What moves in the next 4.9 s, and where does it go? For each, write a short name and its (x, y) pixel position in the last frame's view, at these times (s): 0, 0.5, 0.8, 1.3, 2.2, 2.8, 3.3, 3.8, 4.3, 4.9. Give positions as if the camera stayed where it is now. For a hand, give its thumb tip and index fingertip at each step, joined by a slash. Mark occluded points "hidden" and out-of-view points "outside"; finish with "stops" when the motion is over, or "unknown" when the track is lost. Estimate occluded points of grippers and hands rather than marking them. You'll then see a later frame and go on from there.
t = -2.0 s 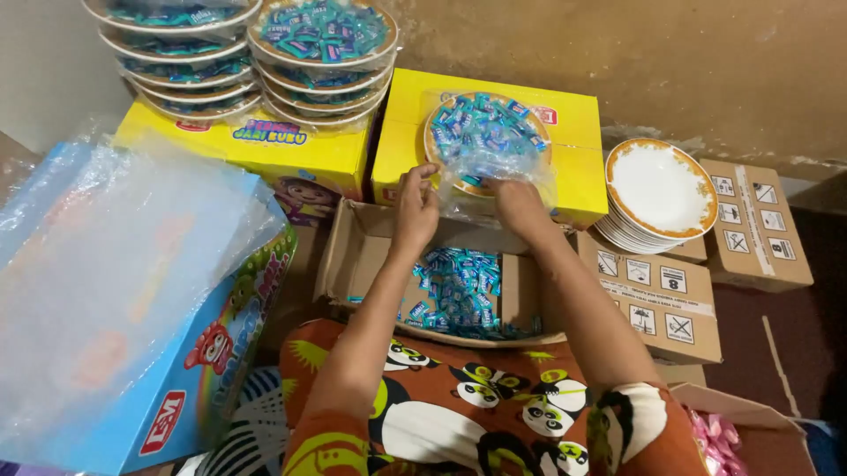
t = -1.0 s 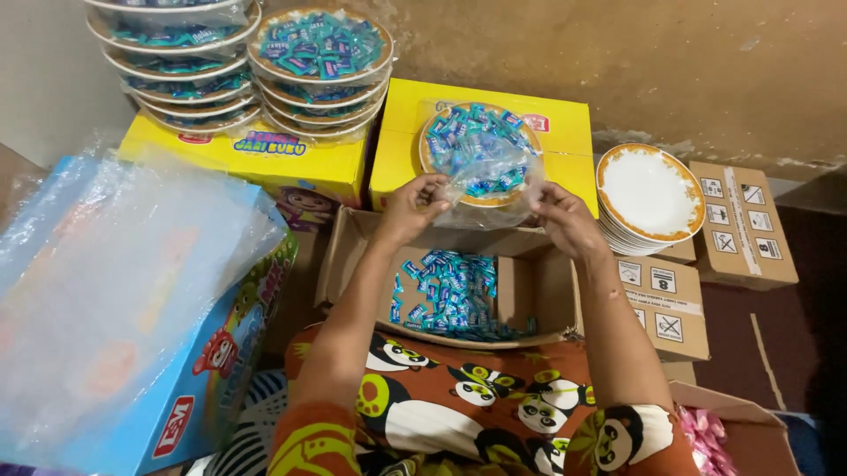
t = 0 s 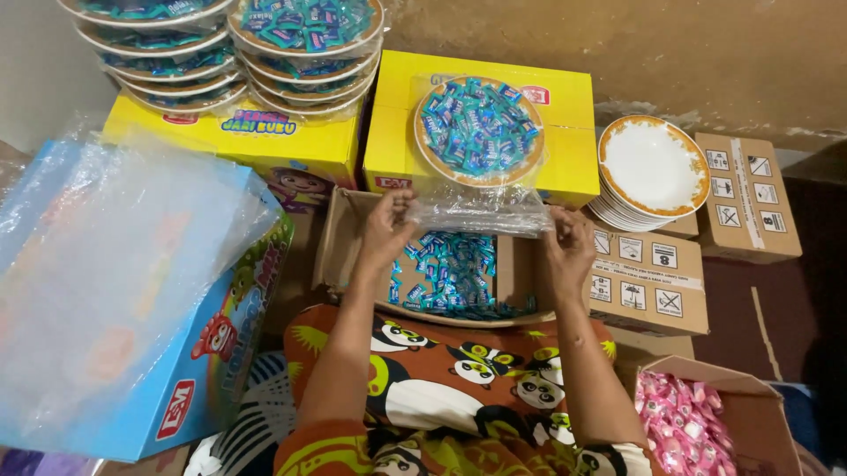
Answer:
clear plastic bag: (479, 161) (475, 164) (474, 164) (475, 168) (474, 166) (477, 173) (472, 177) stops
left hand: (415, 226)/(414, 197) (418, 224)/(405, 193) (406, 214)/(406, 198) (398, 230)/(405, 215) (414, 228)/(415, 214) (400, 247)/(411, 234) (387, 254)/(394, 246) (392, 251)/(398, 244) (397, 250)/(403, 243) (390, 261)/(398, 254)
right hand: (542, 222)/(550, 211) (537, 239)/(549, 206) (546, 221)/(550, 219) (548, 234)/(547, 229) (538, 228)/(544, 231) (540, 258)/(549, 246) (549, 272)/(554, 272) (548, 268)/(549, 265) (547, 262)/(546, 262) (541, 272)/(545, 272)

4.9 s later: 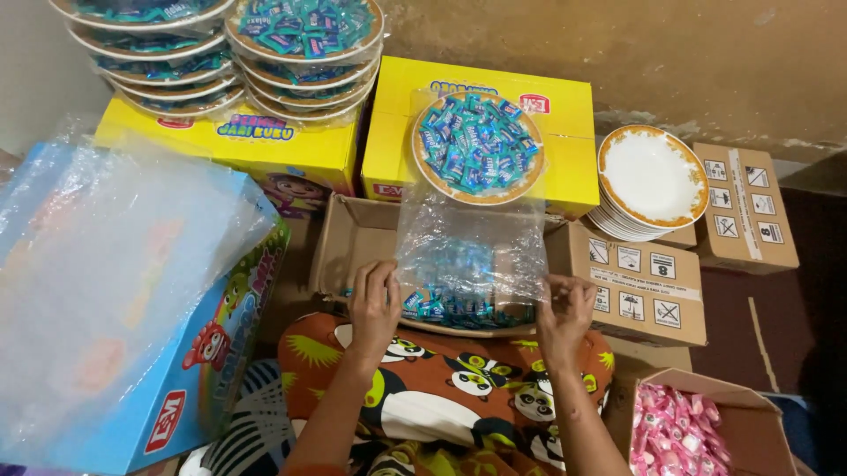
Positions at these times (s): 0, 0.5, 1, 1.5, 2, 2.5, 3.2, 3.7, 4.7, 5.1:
orange-rimmed plate of blue candies: (478, 145) (478, 145) (478, 145) (478, 145) (478, 145) (478, 145) (479, 142) (483, 173) (472, 221) (457, 263)
clear plastic bag: (474, 193) (475, 196) (475, 197) (472, 198) (474, 200) (474, 200) (476, 161) (482, 179) (476, 210) (460, 254)
left hand: (389, 272)/(398, 265) (391, 274)/(395, 270) (433, 277)/(444, 263) (382, 268)/(392, 258) (391, 274)/(404, 270) (476, 213)/(478, 187) (450, 174)/(419, 173) (461, 208)/(432, 203) (401, 203)/(364, 159) (413, 263)/(384, 192)
right hand: (543, 284)/(546, 283) (547, 295)/(547, 288) (499, 288)/(515, 271) (544, 288)/(551, 283) (546, 298)/(540, 279) (535, 214)/(532, 196) (497, 170)/(509, 184) (510, 216)/(520, 206) (531, 234)/(602, 173) (523, 256)/(544, 189)

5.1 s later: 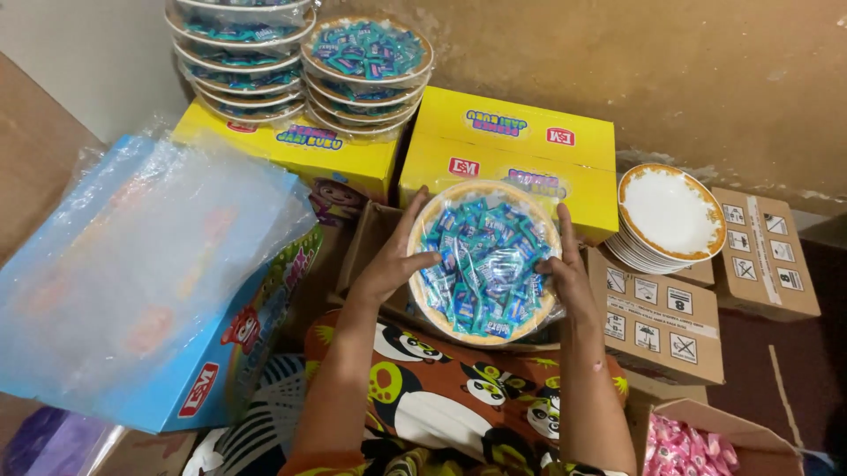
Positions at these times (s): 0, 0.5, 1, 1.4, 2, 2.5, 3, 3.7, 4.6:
orange-rimmed plate of blue candies: (484, 262) (455, 273) (412, 54) (388, 26) (388, 31) (389, 42) (383, 46) (374, 35) (374, 35)
clear plastic bag: (486, 257) (457, 273) (413, 56) (388, 26) (388, 33) (389, 43) (383, 46) (375, 37) (375, 37)
left hand: (443, 261)/(423, 197) (396, 251)/(401, 248) (323, 4)/(355, 17) outside/(339, 1) outside/(338, 4) (322, 29)/(325, 34) (306, 24)/(313, 29) (566, 140)/(566, 124) (627, 202)/(636, 180)
right hand: (543, 265)/(565, 206) (506, 251)/(505, 259) (489, 41)/(471, 44) (456, 12)/(442, 14) (452, 17)/(444, 30) (451, 32)/(450, 29) (461, 21)/(466, 21) (661, 168)/(667, 156) (678, 252)/(707, 251)

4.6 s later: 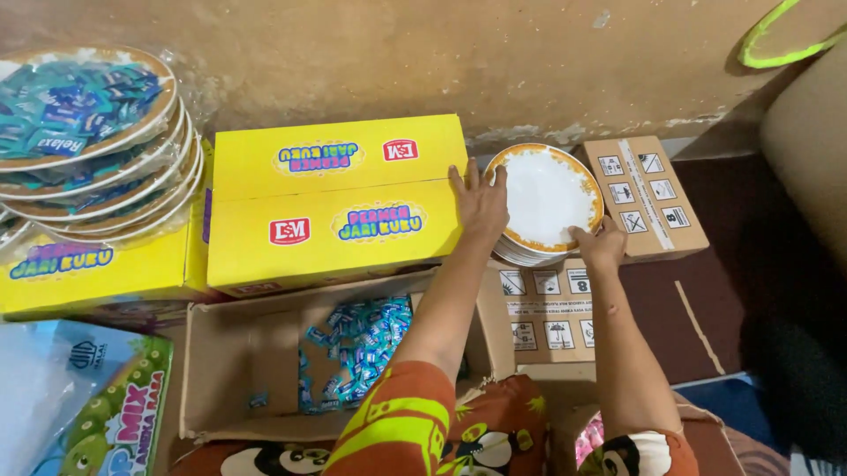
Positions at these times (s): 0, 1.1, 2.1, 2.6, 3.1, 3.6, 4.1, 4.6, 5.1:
empty white orange-rimmed plate: (543, 197) (350, 210) (337, 211) stops
clear plastic bag: hidden hidden outside outside outside outside (101, 393) outside (290, 245)
left hand: (496, 201)/(499, 172) (286, 244)/(271, 205) outside outside outside (192, 436)/(132, 413) (183, 467)/(196, 448) (137, 471)/outside (241, 309)/(241, 293)
right hand: (571, 230)/(600, 219) (409, 226)/(440, 200) outside outside (36, 372)/(56, 352) (177, 370)/(197, 359) (310, 305)/(311, 254) (459, 358)/(462, 374) (426, 281)/(418, 280)

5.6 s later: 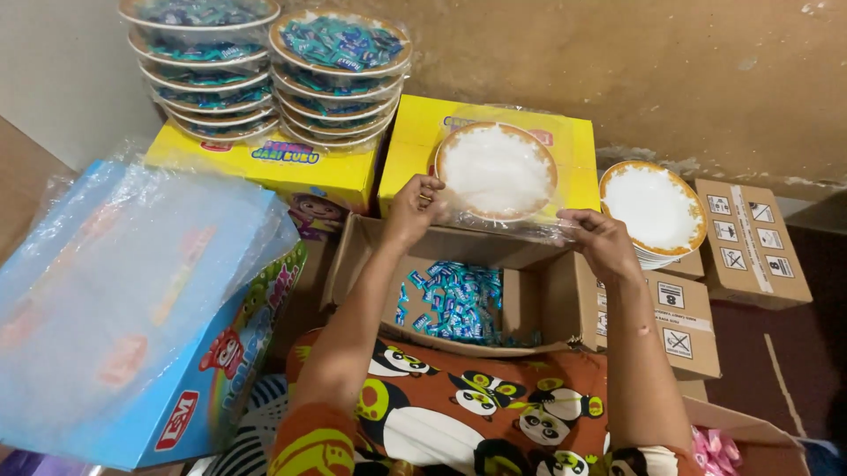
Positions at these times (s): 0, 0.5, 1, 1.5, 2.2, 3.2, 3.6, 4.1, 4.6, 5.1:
empty white orange-rimmed plate: (495, 171) (495, 171) (495, 171) (495, 171) (495, 171) (544, 269) (497, 260) (489, 231) (489, 207) (484, 184)
clear plastic bag: (506, 172) (496, 177) (494, 161) (488, 161) (484, 157) (469, 145) (481, 156) (485, 174) (480, 172) (478, 174)
left hand: (444, 204)/(440, 184) (428, 187)/(430, 174) (472, 226)/(451, 166) (420, 193)/(428, 168) (420, 181)/(445, 186) (423, 183)/(443, 156) (437, 209)/(455, 186) (433, 222)/(438, 226) (433, 224)/(443, 226) (432, 228)/(445, 224)
right hand: (564, 229)/(562, 212) (569, 211)/(566, 194) (534, 230)/(565, 190) (565, 211)/(574, 195) (568, 200)/(545, 183) (616, 251)/(624, 234) (558, 231)/(576, 195) (553, 243)/(569, 231) (523, 248)/(560, 241) (462, 231)/(467, 220)

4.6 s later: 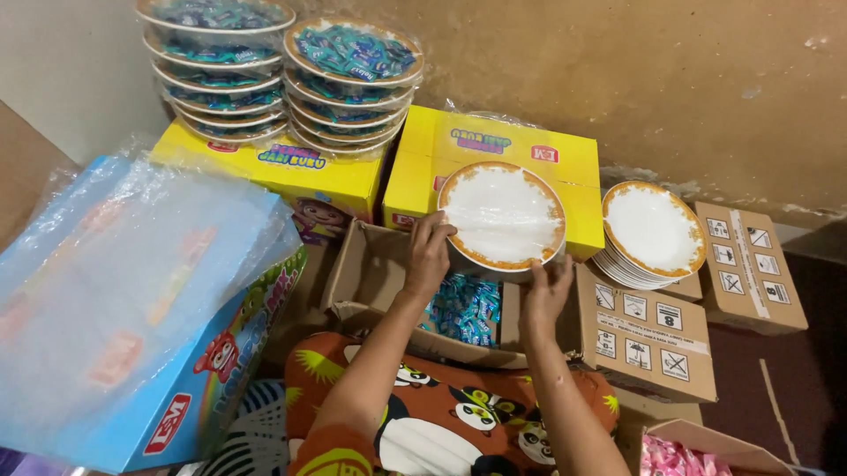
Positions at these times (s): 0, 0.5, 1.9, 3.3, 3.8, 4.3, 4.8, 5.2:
empty white orange-rimmed plate: (500, 217) (496, 194) (497, 173) stops
left hand: (444, 231)/(454, 233) (442, 235)/(457, 232) (432, 248)/(440, 224) (435, 181)/(427, 177) (468, 214)/(475, 176) (469, 188)/(482, 157) (464, 188)/(471, 165) (440, 296)/(448, 284)
right hand: (532, 260)/(568, 255) (471, 240)/(477, 229) (478, 229)/(494, 210) (567, 196)/(566, 181) (548, 213)/(550, 198) (521, 209)/(527, 161) (544, 208)/(539, 175) (480, 304)/(472, 297)

